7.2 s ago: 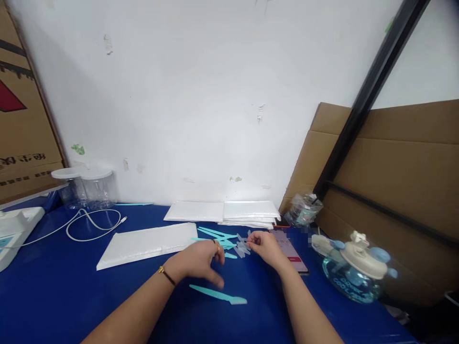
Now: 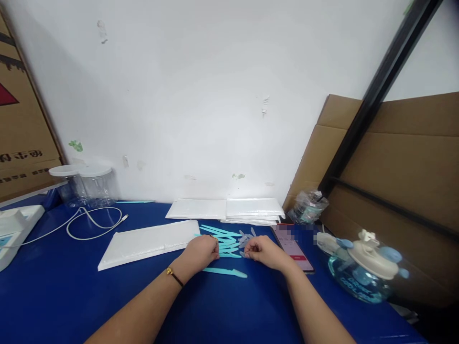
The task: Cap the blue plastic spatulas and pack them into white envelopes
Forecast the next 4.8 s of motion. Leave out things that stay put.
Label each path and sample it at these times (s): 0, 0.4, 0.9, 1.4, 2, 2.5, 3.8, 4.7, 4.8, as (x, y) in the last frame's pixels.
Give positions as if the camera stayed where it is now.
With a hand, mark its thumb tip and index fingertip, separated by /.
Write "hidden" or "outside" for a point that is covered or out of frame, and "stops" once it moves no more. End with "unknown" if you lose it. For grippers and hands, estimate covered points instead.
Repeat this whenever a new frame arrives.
blue plastic spatula: (224, 255) (226, 256) (225, 266) stops
blue plastic spatula: hidden hidden (224, 249) (227, 249) (224, 262) stops
blue plastic spatula: hidden hidden hidden hidden (223, 244) (225, 248) (225, 258) stops
left hand: (217, 255)/(215, 257) (218, 257)/(217, 258) (218, 252)/(218, 248) (218, 246)/(215, 251) (219, 248)/(218, 246) (217, 245)/(215, 251) (214, 248)/(215, 250) (215, 240)/(217, 241) (216, 241)/(216, 243)
right hand: (248, 255)/(247, 258) (246, 256)/(243, 260) (248, 248)/(244, 246) (247, 247)/(246, 252) (246, 247)/(243, 248) (250, 248)/(250, 252) (247, 246)/(245, 248) (256, 241)/(252, 241) (254, 243)/(251, 243)

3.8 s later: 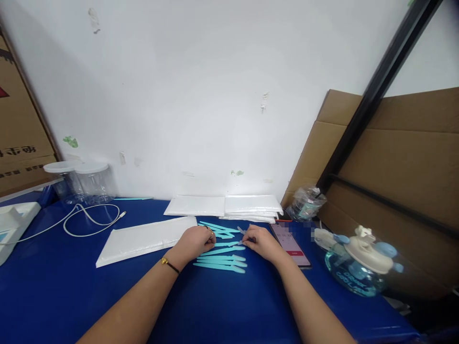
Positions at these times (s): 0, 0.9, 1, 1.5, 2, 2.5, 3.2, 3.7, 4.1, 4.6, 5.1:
blue plastic spatula: hidden hidden hidden hidden hidden hidden (221, 231) (222, 227) (223, 228) (223, 236) (224, 242)
left hand: (212, 244)/(213, 246) (213, 236)/(215, 237) (214, 237)/(214, 239) (220, 241)/(219, 242) (221, 242)/(220, 243) (221, 237)/(219, 233) (210, 230)/(209, 231) (210, 228)/(209, 229) (210, 228)/(209, 229) (213, 235)/(211, 236) (211, 231)/(211, 230)
right hand: (245, 242)/(243, 244) (253, 237)/(250, 237) (252, 239)/(249, 239) (243, 244)/(241, 243) (245, 242)/(241, 242) (245, 236)/(242, 236) (243, 235)/(242, 234) (248, 226)/(244, 222) (247, 229)/(243, 226) (242, 238)/(239, 237) (252, 231)/(254, 234)

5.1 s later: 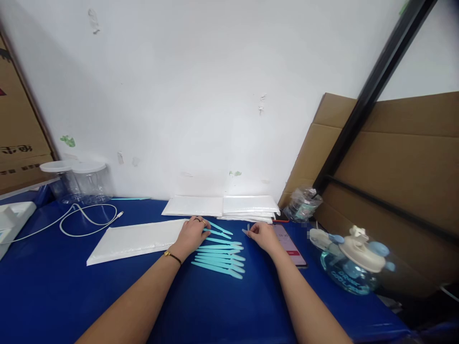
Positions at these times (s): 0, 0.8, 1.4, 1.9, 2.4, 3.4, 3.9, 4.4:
blue plastic spatula: (218, 227) (218, 227) (218, 227) (218, 227) (220, 236) (224, 231) (226, 237) hidden
left hand: (209, 232)/(209, 230) (212, 229)/(210, 231) (213, 231)/(211, 233) (211, 229)/(217, 223) (209, 233)/(210, 237) (215, 229)/(214, 232) (221, 260)/(223, 232) (221, 258)/(223, 250)
right hand: (250, 231)/(252, 235) (241, 230)/(242, 227) (240, 231)/(240, 229) (253, 228)/(246, 224) (249, 237)/(246, 235) (244, 223)/(244, 226) (237, 235)/(240, 239) (230, 261)/(228, 250)

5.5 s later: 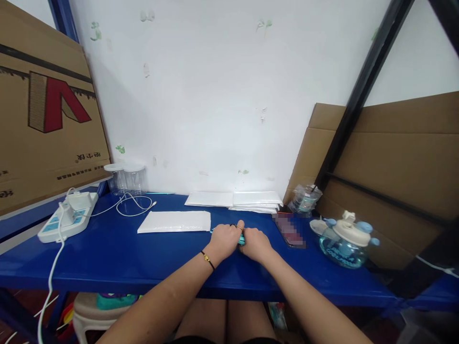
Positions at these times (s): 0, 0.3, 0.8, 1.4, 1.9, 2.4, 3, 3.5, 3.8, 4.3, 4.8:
white padded envelope: (175, 222) (175, 222) (183, 220) (226, 211) (223, 211) (217, 209) (226, 211) (225, 204) (253, 193) (249, 193) (253, 193)
bunch of blue spatulas: (241, 240) (239, 237) (246, 230) (247, 199) hidden hidden hidden hidden hidden hidden hidden
left hand: (237, 233)/(240, 228) (230, 242)/(239, 215) (208, 228)/(213, 210) (241, 210)/(243, 196) (232, 203)/(240, 192) (220, 203)/(223, 201) (224, 204)/(227, 201) (227, 212)/(232, 216) (219, 209)/(221, 211) (212, 209)/(212, 211) (185, 195)/(178, 191)
right hand: (243, 244)/(242, 238) (247, 241)/(246, 238) (259, 235)/(257, 233) (254, 194)/(252, 197) (241, 188)/(238, 186) (230, 181)/(225, 179) (235, 176)/(233, 175) (249, 180)/(247, 183) (270, 184)/(270, 186) (252, 191)/(257, 192) (211, 201)/(206, 195)

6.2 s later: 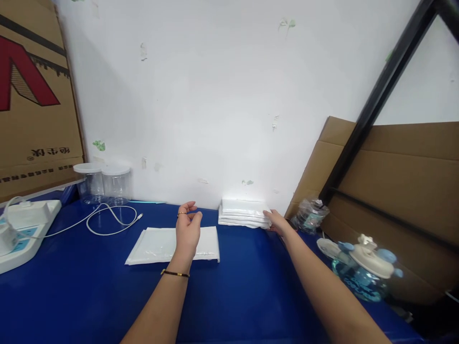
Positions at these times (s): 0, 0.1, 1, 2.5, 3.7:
white padded envelope: (172, 245) (172, 245) (180, 245) (222, 228) (208, 201)
left hand: (200, 213)/(194, 203) (199, 213)/(194, 204) (222, 251)/(218, 209) (213, 239)/(228, 224) (197, 214)/(217, 197)

